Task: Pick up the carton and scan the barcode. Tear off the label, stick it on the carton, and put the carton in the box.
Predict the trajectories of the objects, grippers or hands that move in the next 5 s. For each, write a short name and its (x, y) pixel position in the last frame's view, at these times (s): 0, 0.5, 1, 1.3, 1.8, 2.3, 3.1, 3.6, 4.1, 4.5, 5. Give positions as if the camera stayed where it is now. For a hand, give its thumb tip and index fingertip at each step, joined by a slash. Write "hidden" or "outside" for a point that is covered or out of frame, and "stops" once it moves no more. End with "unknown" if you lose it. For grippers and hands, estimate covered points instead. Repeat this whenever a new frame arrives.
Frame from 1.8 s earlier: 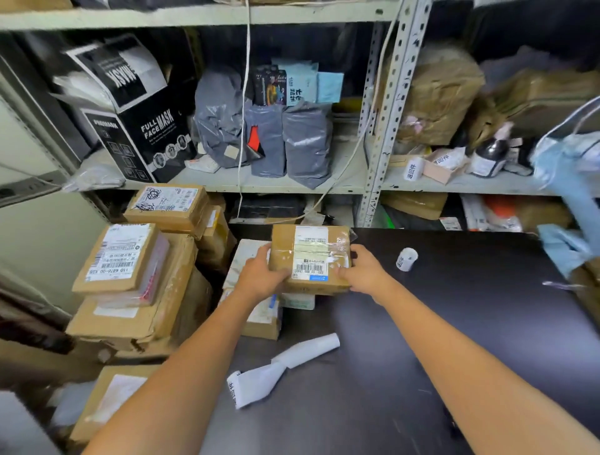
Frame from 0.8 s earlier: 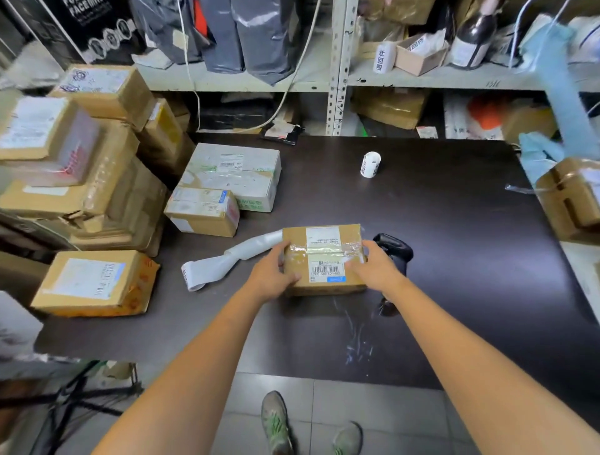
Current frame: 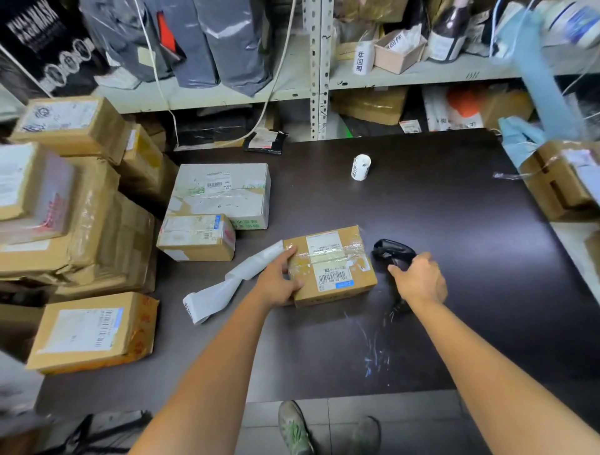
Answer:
wide brown taped carton: (329, 265) (330, 264) (334, 254) (337, 245) (336, 245) (336, 244) (341, 244) stops
black barcode scanner: (397, 270) (386, 266) (408, 249) (392, 252) (396, 253) (398, 252) (417, 275) (430, 282) (425, 283) stops
white strip of labels: (232, 281) (232, 281) (232, 281) (232, 281) (232, 281) (232, 281) (232, 281) (232, 281) (235, 279) (232, 280) (238, 261)
left hand: (302, 283)/(297, 249) (302, 283)/(297, 249) (309, 273)/(301, 239) (324, 271)/(307, 233) (323, 271)/(307, 233) (323, 272)/(307, 232) (324, 271)/(306, 235) (323, 270)/(311, 234) (220, 289)/(219, 272) (193, 309)/(198, 283) (225, 269)/(222, 269)
right hand: (392, 265)/(419, 265) (382, 281)/(396, 277) (401, 261)/(413, 248) (376, 249)/(384, 258) (377, 251)/(389, 261) (378, 250)/(392, 260) (406, 275)/(419, 275) (421, 268)/(440, 258) (299, 255)/(306, 256) (250, 274)/(258, 269) (231, 262)/(238, 276)

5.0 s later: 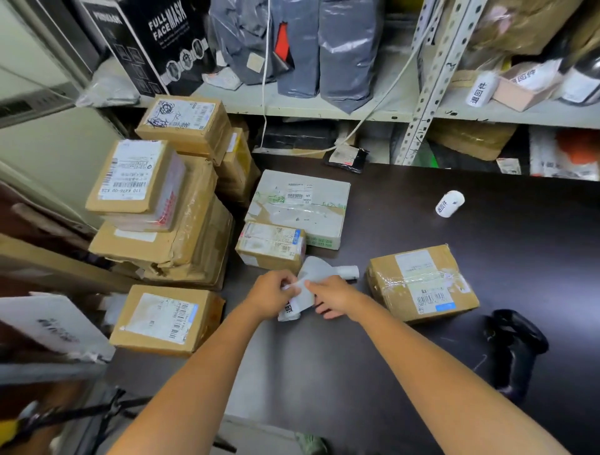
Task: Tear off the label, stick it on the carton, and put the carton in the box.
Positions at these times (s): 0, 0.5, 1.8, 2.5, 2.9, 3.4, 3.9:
wide brown taped carton: (423, 283) (423, 283) (423, 283) (426, 287) (425, 287) (425, 287) (373, 284)
white strip of labels: (310, 281) (322, 268) (340, 287) (329, 300) stops
white label with black characters: hidden (313, 283) (389, 247) (420, 261) (416, 265) (421, 267) (363, 265)
left hand: (297, 288)/(295, 288) (301, 299)/(296, 298) (337, 270)/(337, 254) (391, 292)/(382, 254) (388, 292)/(382, 255) (386, 294)/(380, 254) (343, 313)/(306, 267)
right hand: (305, 283)/(308, 297) (321, 260)/(333, 260) (402, 242)/(417, 259) (431, 256)/(429, 256) (415, 261)/(425, 260) (446, 268)/(462, 268) (392, 262)/(390, 236)

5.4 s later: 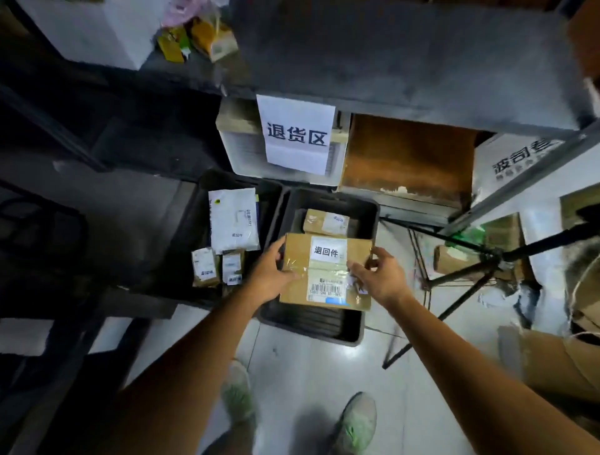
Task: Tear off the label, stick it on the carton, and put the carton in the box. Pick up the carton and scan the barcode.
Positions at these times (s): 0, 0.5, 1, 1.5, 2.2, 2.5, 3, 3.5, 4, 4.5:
wide brown taped carton: (326, 271) (322, 255) (321, 249) (325, 250) (325, 250) hidden hidden hidden hidden hidden
white label with black characters: (327, 251) (323, 245) (322, 241) (333, 206) hidden hidden hidden hidden hidden hidden
left hand: (299, 275)/(285, 237) (307, 256)/(304, 236) (309, 246)/(305, 232) (331, 179)/(334, 162) unknown
right hand: (347, 261)/(359, 253) (332, 251)/(339, 250) (337, 248)/(341, 245) (386, 186)/(400, 176) unknown

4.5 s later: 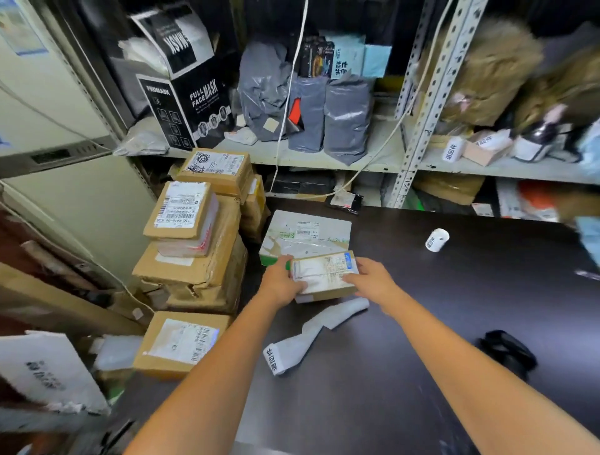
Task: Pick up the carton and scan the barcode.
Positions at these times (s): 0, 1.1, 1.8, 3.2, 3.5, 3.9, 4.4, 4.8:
black barcode scanner: (508, 356) (508, 356) (513, 367) (484, 328) (484, 327) (485, 328) (497, 346) (493, 365)
small narrow carton: (324, 276) (415, 331) (416, 330) (423, 329) stops
left hand: (306, 286)/(291, 257) (412, 336)/(405, 315) (408, 336)/(404, 313) (418, 336)/(410, 313) stops
right hand: (344, 279)/(343, 265) (429, 315)/(422, 297) (510, 367)/(535, 369) (467, 315)/(470, 325) (468, 314)/(469, 325) (467, 314)/(469, 327) (481, 336)/(493, 347) (483, 360)/(492, 361)

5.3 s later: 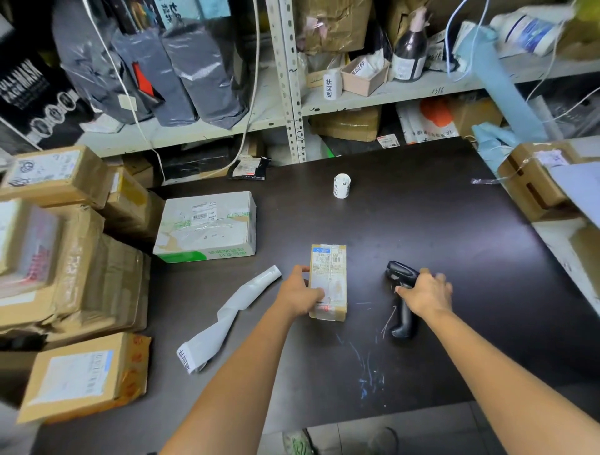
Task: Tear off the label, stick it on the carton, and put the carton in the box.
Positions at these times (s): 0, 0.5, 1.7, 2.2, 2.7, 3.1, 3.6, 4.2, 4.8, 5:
white strip of labels: (228, 314) (232, 306) (235, 282) (230, 289) (224, 290) (223, 289) (224, 290) (243, 290) (227, 324) (227, 324)
white label with black characters: hidden hidden (227, 297) (221, 300) (219, 310) (220, 316) (222, 317) (289, 259) (331, 275) (331, 280)
left hand: (321, 293)/(312, 273) (229, 313)/(226, 303) (220, 329)/(217, 326) (213, 309)/(218, 302) (214, 309)/(215, 294) (213, 312)/(216, 304) (214, 317)/(220, 310) (248, 287)/(251, 269) (321, 305)/(318, 263) (322, 302)/(315, 259)
right hand: (398, 288)/(418, 282) (278, 270)/(278, 267) (241, 263)/(242, 259) (223, 293)/(219, 296) (220, 292)/(217, 294) (218, 300)/(216, 298) (223, 303)/(224, 314) (301, 245)/(313, 261) (340, 278)/(342, 278) (340, 280)/(341, 279)

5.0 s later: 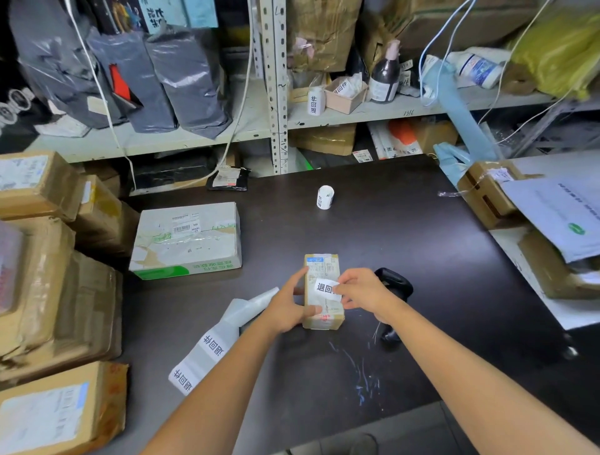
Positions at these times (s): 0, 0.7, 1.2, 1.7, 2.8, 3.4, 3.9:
small narrow carton: (322, 291) (322, 291) (323, 291) (290, 307) hidden outside outside
white label with black characters: (327, 289) (324, 295) (324, 297) (297, 318) hidden outside outside
left hand: (320, 312)/(309, 269) (319, 309)/(306, 274) (321, 309)/(306, 274) (294, 337)/(271, 302) unknown
right hand: (336, 289)/(336, 288) (326, 291)/(331, 291) (326, 291)/(346, 285) (302, 311)/(289, 300) unknown

